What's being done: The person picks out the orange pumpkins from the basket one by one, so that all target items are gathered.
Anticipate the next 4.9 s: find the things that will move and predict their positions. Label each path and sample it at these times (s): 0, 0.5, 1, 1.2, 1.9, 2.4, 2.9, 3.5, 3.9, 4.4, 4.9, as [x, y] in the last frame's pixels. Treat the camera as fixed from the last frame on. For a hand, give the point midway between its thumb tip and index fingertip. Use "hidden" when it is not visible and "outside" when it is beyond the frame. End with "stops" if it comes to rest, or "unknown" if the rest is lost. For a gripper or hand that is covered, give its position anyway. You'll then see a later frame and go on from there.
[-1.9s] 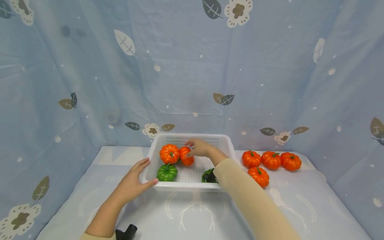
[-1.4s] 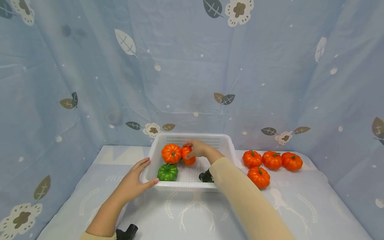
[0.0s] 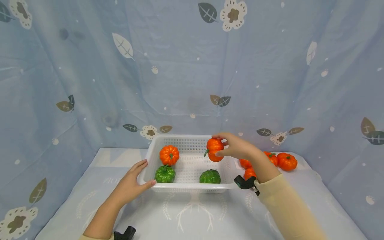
orange pumpkin: [215, 149] [236, 155] [260, 163] [267, 167] [283, 177] [281, 178] [283, 179] [282, 180] [279, 179] stops
right hand: [212, 146] [234, 153] [259, 161] [267, 164] [283, 174] [284, 175] [288, 176] [284, 178] [281, 178] stops

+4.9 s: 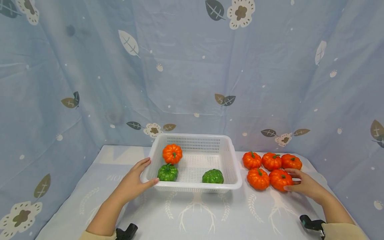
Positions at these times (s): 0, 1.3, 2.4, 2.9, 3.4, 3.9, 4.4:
orange pumpkin: [172, 154] [172, 154] [172, 154] [172, 154] [172, 154] [173, 153] [189, 146]
right hand: [283, 179] [242, 151] [181, 145] [176, 147] [173, 149] [174, 148] [190, 141]

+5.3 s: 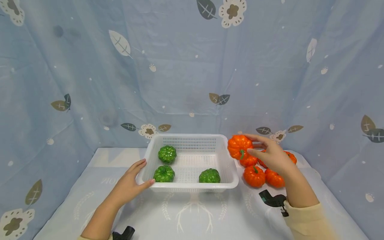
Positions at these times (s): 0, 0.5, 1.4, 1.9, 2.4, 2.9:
orange pumpkin: [240, 147] [279, 155] [301, 176] stops
right hand: [244, 143] [284, 151] [307, 172] [306, 175] [304, 176] [302, 174]

